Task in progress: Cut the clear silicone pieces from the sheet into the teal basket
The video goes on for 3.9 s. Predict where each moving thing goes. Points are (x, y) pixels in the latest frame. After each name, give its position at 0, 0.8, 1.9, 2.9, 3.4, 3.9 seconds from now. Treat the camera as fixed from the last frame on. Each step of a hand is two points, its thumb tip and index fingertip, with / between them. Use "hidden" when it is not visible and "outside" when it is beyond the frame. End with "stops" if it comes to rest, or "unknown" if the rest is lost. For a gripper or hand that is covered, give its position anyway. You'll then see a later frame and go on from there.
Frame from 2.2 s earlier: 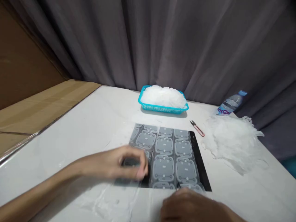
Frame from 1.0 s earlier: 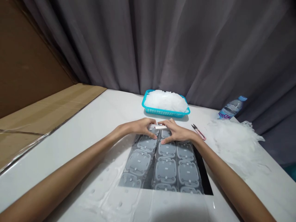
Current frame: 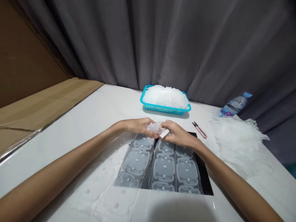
white craft knife: (165, 133) (163, 138) (168, 135) (171, 135) (167, 138) (170, 134)
large clear silicone sheet: (120, 174) (118, 173) (117, 172) (118, 168) (118, 168) (119, 165)
two-column clear silicone strip: (176, 168) (174, 166) (174, 165) (177, 163) (177, 164) (180, 163)
left hand: (158, 138)/(156, 138) (153, 139)/(152, 140) (160, 133)/(158, 135) (161, 125)/(158, 133) (162, 127)/(157, 133) (162, 122)/(157, 128)
right hand: (160, 137)/(160, 135) (160, 137)/(160, 136) (160, 133)/(163, 136) (160, 131)/(160, 133) (165, 125)/(164, 127) (164, 123)/(162, 126)

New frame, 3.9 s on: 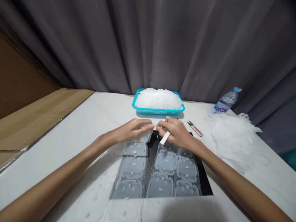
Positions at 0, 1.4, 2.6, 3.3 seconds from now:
white craft knife: (165, 138) (162, 140) (163, 136) (159, 190)
large clear silicone sheet: (113, 179) (112, 184) (109, 165) (57, 168)
left hand: (155, 127)/(151, 134) (156, 130)/(158, 130) (133, 115)/(127, 118) (120, 113)/(115, 113)
right hand: (158, 128)/(156, 130) (160, 129)/(158, 129) (160, 127)/(157, 122) (157, 188)/(155, 180)

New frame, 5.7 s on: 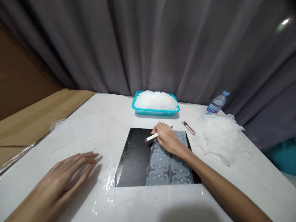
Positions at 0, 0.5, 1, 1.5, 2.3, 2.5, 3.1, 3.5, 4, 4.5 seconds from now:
white craft knife: (152, 137) (226, 128) (224, 128) (190, 136) (191, 137) (209, 130) (224, 143) (185, 146) (177, 145) (175, 147)
left hand: (89, 172)/(103, 157) (158, 161)/(165, 144) (159, 181)/(166, 157) (162, 180)/(162, 165) (154, 154)/(159, 146) (154, 154)/(159, 146) (156, 156)/(157, 153) (157, 154)/(161, 140) stops
right hand: (162, 133)/(157, 134) (224, 126)/(223, 123) (222, 121)/(219, 115) (190, 130)/(190, 131) (192, 128)/(192, 131) (207, 125)/(208, 129) (216, 128)/(204, 126) (169, 145)/(168, 147) (162, 146)/(160, 148) (161, 148)/(160, 149)

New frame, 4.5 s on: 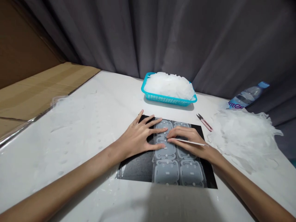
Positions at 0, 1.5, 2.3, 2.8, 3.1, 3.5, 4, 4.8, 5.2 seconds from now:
white craft knife: (188, 142) (192, 129) (198, 140) (191, 132) hidden hidden hidden hidden (188, 129)
small clear silicone piece: hidden (165, 119) (161, 130) (161, 130) (161, 128) (162, 129) (162, 129) (162, 131) (166, 136)
left hand: (165, 147)/(168, 129) (165, 140)/(160, 116) (169, 133)/(168, 134) (168, 136)/(166, 134) (171, 139)/(171, 131) (171, 132)/(170, 130) (173, 138)/(170, 132) (172, 137)/(169, 135) (176, 143)/(172, 136)
right hand: (171, 141)/(169, 142) (177, 117)/(173, 119) (184, 125)/(175, 122) (177, 129)/(177, 120) (177, 135)/(179, 134) (177, 133)/(173, 125) (174, 141)/(177, 138) (175, 141)/(174, 138) (172, 129)/(171, 111)

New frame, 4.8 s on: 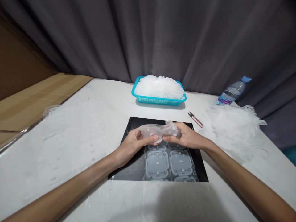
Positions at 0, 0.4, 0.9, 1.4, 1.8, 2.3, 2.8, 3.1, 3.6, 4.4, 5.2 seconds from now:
white craft knife: hidden (173, 128) (162, 127) (166, 125) (165, 132) (164, 114) (167, 126) (171, 126) (180, 127) (185, 132) (169, 140)
two-column clear silicone strip: (169, 152) (169, 153) (169, 154) (166, 154) (167, 155) (169, 154) (167, 152) (167, 153) (165, 155) stops
small clear silicone piece: (150, 132) (153, 136) (155, 134) (155, 134) (153, 138) (164, 139) (155, 137) (157, 136) (156, 137) (157, 143) (155, 137)
left hand: (159, 137)/(158, 136) (164, 143)/(161, 136) (158, 132)/(159, 142) (157, 136)/(161, 138) (159, 142)/(163, 142) (160, 148)/(166, 149) (156, 135)/(157, 137) (155, 137)/(154, 140) (157, 142)/(157, 143) (160, 144)/(157, 141) (159, 139)/(162, 136)
right hand: (163, 141)/(162, 137) (158, 129)/(157, 112) (154, 123)/(154, 126) (156, 128)/(158, 132) (159, 135)/(162, 135) (166, 114)/(166, 114) (161, 132)/(156, 122) (164, 133)/(157, 123) (169, 132)/(162, 124) (166, 139)/(167, 137) (162, 135)/(162, 133)

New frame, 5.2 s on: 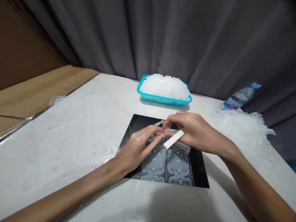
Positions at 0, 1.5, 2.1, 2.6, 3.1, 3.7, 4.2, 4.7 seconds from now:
white craft knife: (173, 139) (172, 123) (189, 161) (199, 172) (253, 122) (187, 166) (209, 135) (196, 138)
two-column clear silicone strip: (166, 155) (170, 154) (169, 154) (169, 154) (168, 152) (161, 153) stops
small clear silicone piece: (158, 136) (162, 158) (158, 141) (167, 148) (257, 122) hidden hidden hidden
left hand: (162, 137)/(166, 135) (163, 153)/(168, 155) (159, 145)/(159, 142) (165, 151)/(164, 144) (163, 169)/(168, 143) (168, 144)/(170, 133) (171, 142)/(174, 129) (171, 143)/(173, 128)
right hand: (166, 133)/(166, 132) (172, 124)/(170, 124) (171, 148)/(170, 144) (185, 146)/(185, 146) (257, 118)/(260, 117) (176, 165)/(183, 159) (204, 122)/(187, 131) (177, 137)/(175, 137)

